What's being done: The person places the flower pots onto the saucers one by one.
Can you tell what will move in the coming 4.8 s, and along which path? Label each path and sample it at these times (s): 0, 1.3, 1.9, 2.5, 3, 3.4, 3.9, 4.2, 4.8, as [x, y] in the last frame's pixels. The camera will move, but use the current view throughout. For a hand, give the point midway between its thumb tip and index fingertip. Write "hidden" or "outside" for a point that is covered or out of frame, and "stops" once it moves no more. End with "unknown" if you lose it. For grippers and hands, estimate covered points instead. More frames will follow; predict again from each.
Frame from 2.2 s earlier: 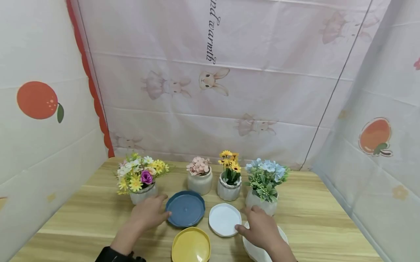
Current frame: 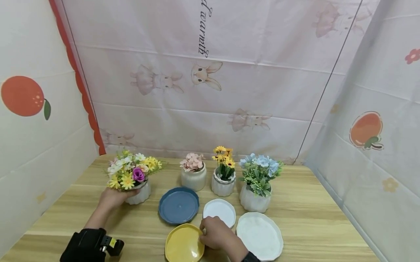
yellow saucer: [184, 244] [185, 240] [181, 237] [152, 231] [126, 234] [121, 232] stops
right hand: [198, 235] [201, 232] [197, 229] [171, 226] [148, 227] [140, 230] stops

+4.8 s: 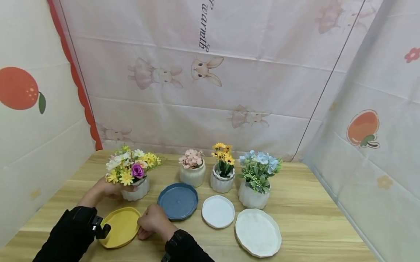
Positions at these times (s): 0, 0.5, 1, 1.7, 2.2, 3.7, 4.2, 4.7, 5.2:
pot with yellow, white and purple flowers: [133, 175] [134, 176] [137, 171] [134, 173] [127, 182] [119, 206] [118, 205] [117, 203] [116, 196]
left hand: [131, 181] [131, 179] [135, 170] [132, 171] [128, 184] [112, 209] unknown
right hand: [137, 226] [137, 226] [138, 225] [138, 224] [139, 224] [139, 223] [139, 223] [137, 221] [133, 218]

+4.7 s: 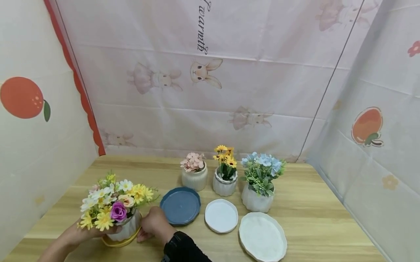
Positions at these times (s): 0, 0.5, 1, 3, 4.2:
yellow saucer: [121, 236] [121, 226] [122, 218] [119, 219] [119, 219]
pot with yellow, white and purple flowers: [119, 210] [119, 202] [120, 195] stops
left hand: [113, 213] [114, 203] [118, 197] [122, 229] [153, 219]
right hand: [140, 227] [136, 224] [139, 211] [167, 208] [193, 189]

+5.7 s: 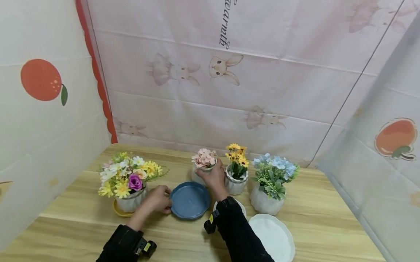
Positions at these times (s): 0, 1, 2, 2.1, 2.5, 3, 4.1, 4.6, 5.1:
cream pot with pink flowers: [204, 167] [205, 168] [199, 170] [198, 172] [195, 178] [191, 184] [183, 183] stops
right hand: [205, 163] [204, 163] [200, 164] [198, 166] [195, 171] [191, 177] [183, 177] stops

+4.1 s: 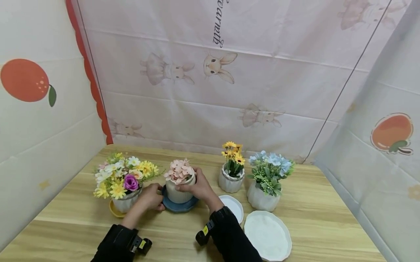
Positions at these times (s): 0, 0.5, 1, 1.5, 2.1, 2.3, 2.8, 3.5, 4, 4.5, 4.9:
left hand: [158, 195] [160, 193] [159, 194] [165, 194] [166, 201] [169, 202] [182, 207] [198, 211] [205, 208] [209, 203] [209, 206]
right hand: [180, 176] [180, 175] [180, 175] [186, 180] [191, 192] [193, 190] [203, 188] [222, 184] [232, 177] [233, 169] [233, 170]

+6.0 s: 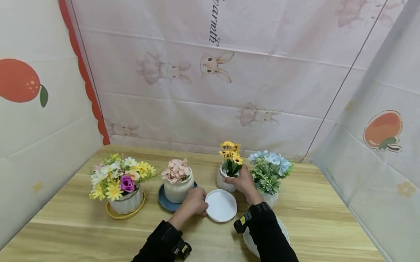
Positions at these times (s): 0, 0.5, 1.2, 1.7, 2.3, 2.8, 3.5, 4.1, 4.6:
white pot with small sunflowers: [230, 169] [230, 169] [229, 166] [228, 172] [222, 183] [220, 185] [220, 182] stops
right hand: [231, 171] [230, 170] [229, 168] [228, 174] [224, 184] [222, 187] [220, 182] [224, 186] [235, 198]

